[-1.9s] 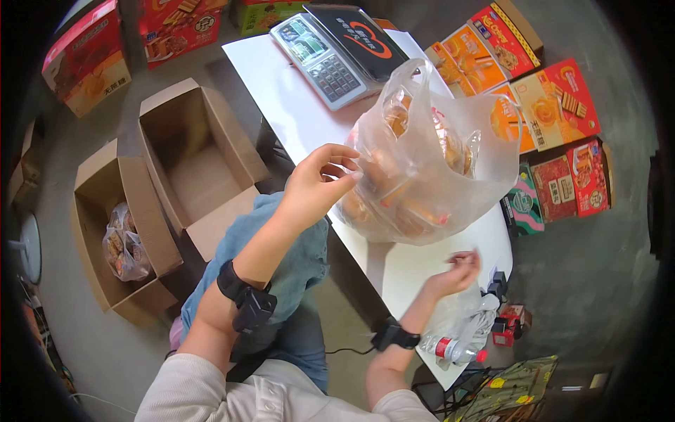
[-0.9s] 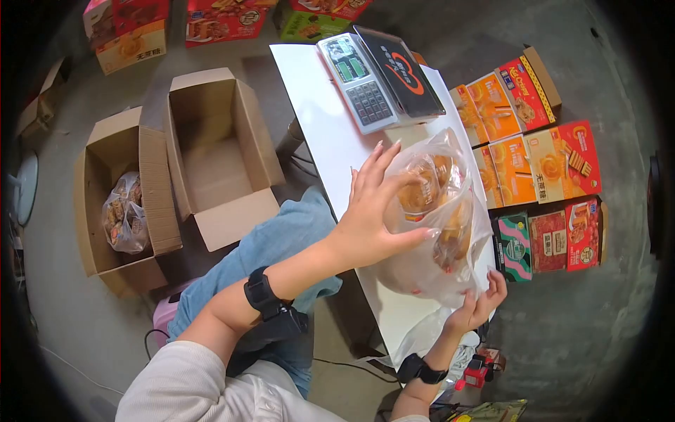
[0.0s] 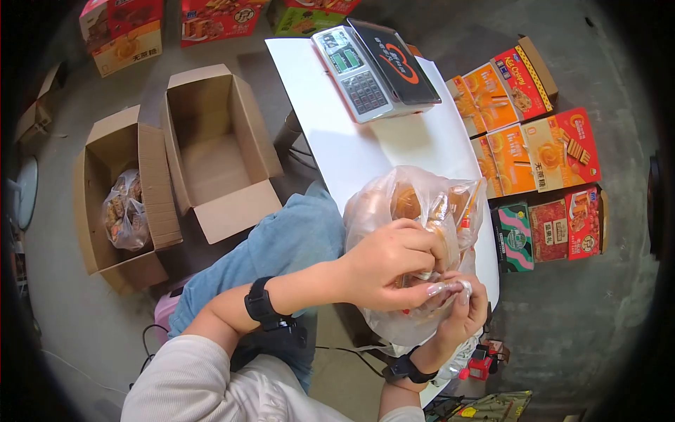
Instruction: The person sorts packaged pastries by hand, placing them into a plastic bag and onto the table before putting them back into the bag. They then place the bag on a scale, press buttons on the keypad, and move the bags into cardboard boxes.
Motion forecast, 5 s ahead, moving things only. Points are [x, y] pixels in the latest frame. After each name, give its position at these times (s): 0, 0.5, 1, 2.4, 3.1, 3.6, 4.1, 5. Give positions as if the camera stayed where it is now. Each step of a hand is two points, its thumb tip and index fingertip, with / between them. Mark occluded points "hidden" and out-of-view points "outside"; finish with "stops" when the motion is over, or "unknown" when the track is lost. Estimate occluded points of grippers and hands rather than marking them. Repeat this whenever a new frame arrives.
translucent plastic bag of packaged pastries: [413, 248] [413, 247] [407, 246] [414, 263] [414, 266] [413, 263] stops
left hand: [429, 285]/[418, 282] [420, 288]/[409, 281] [424, 313]/[415, 291] [431, 257]/[431, 252] [434, 272]/[448, 238] [418, 280]/[437, 261] [424, 278]/[428, 266] [430, 283]/[429, 267]
right hand: [462, 295]/[451, 289] [442, 300]/[449, 276] [401, 288]/[424, 273] [456, 273]/[466, 250] [436, 268]/[442, 252] [430, 282]/[423, 261] [439, 286]/[433, 269] [424, 289]/[444, 278]

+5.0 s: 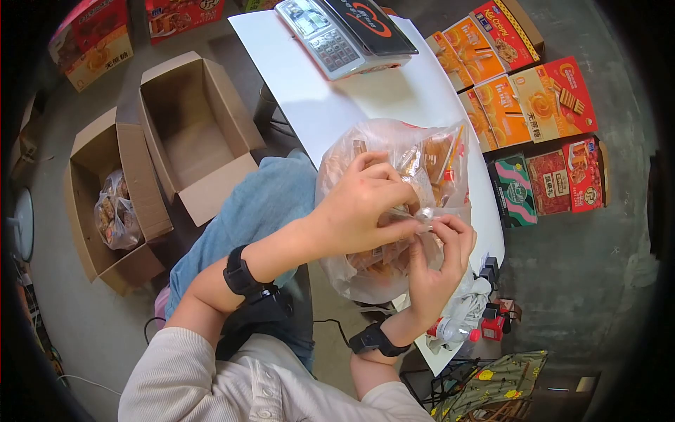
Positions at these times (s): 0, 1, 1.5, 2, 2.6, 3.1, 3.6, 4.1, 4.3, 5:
left hand: [415, 229]/[411, 209] [408, 223]/[417, 212] [407, 223]/[417, 214] [409, 228]/[423, 219] [402, 214]/[409, 204] [404, 218]/[408, 208] [396, 201]/[385, 195] [399, 198]/[394, 190] [402, 202]/[393, 197] [392, 197]/[375, 196]
right hand: [411, 238]/[432, 222] [423, 232]/[429, 225] [395, 224]/[427, 182] [426, 213]/[453, 186] [426, 237]/[433, 226] [438, 209]/[436, 206] [403, 219]/[422, 194] [415, 218]/[414, 198] [416, 220]/[412, 202] [415, 258]/[424, 242]

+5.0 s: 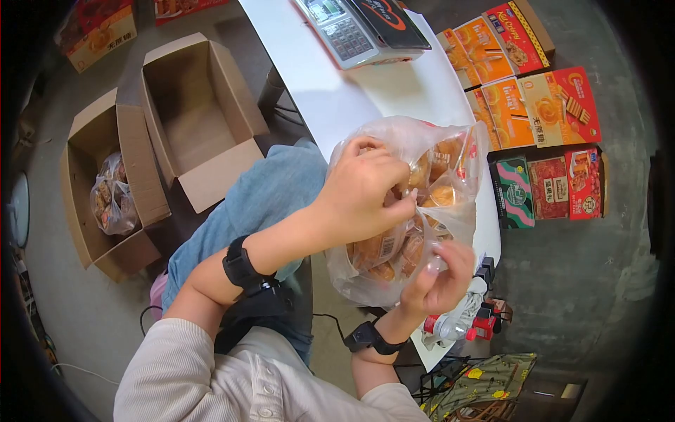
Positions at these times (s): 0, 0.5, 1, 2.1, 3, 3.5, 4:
translucent plastic bag of packaged pastries: [402, 206] [403, 205] [404, 207] [406, 207] [468, 34] [419, 18] [408, 7]
left hand: [409, 195]/[392, 193] [403, 198]/[392, 194] [404, 178]/[400, 171] [408, 208]/[400, 192] [359, 156]/[359, 148] [371, 169]/[374, 167] [373, 178]/[373, 175]
right hand: [428, 258]/[439, 243] [400, 219]/[414, 212] [397, 243]/[404, 250] [407, 217]/[420, 211] [526, 15]/[528, 8] outside outside

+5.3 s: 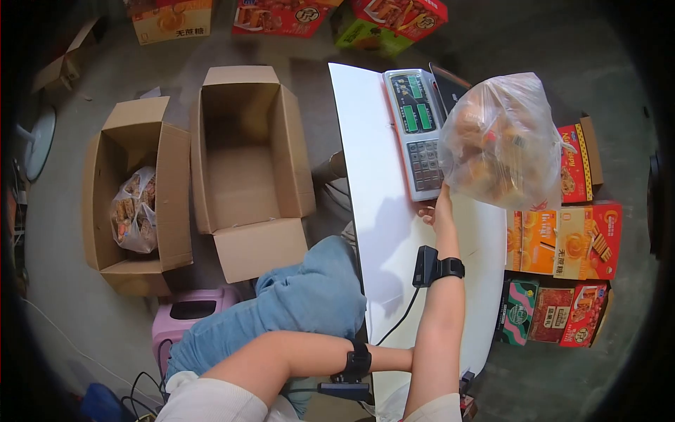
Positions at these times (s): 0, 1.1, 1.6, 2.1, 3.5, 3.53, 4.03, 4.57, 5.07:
left hand: [441, 361]/[450, 364] [419, 368]/[428, 378] unknown
right hand: [445, 178]/[424, 192] [443, 172]/[421, 187] [442, 172]/[420, 187] [442, 172]/[421, 187] [423, 171]/[438, 200] [423, 172]/[438, 200] [431, 198]/[438, 193] [407, 169]/[428, 152] [409, 166]/[434, 149]

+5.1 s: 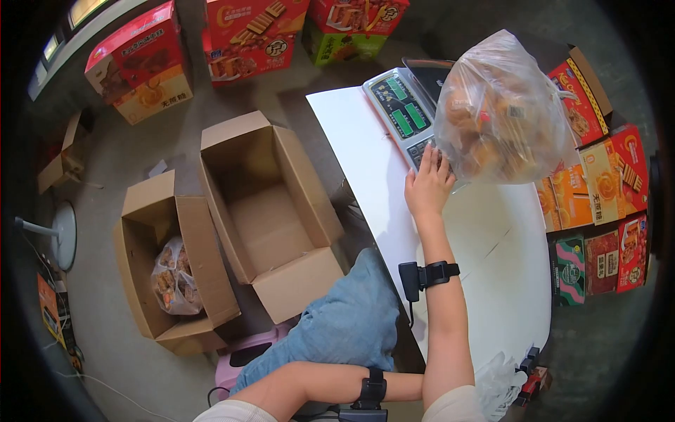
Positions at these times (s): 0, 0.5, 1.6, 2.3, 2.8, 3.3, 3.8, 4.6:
right hand: [414, 172]/[432, 148] [419, 164]/[436, 142] [445, 179]/[453, 187] [449, 167]/[459, 183] [456, 171]/[457, 184] [457, 172]/[440, 187] [450, 171]/[442, 182] [451, 176]/[455, 191]

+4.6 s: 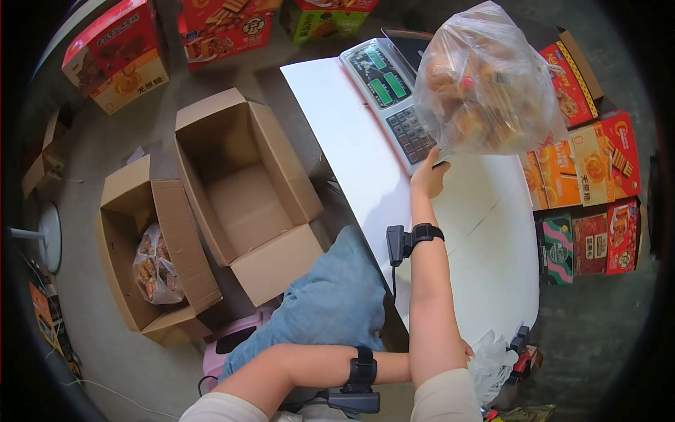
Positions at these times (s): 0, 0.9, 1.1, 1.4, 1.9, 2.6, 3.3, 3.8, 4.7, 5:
left hand: [462, 355]/[469, 358] [464, 364]/[469, 368] [465, 365]/[470, 370] stops
right hand: [434, 147]/[438, 163] [437, 148]/[436, 156] [437, 148]/[432, 156] [441, 150]/[428, 160] [447, 151]/[430, 162] [446, 152]/[427, 163] [451, 159]/[432, 166] [450, 161]/[432, 166] [442, 164]/[428, 167] [442, 165]/[429, 166]

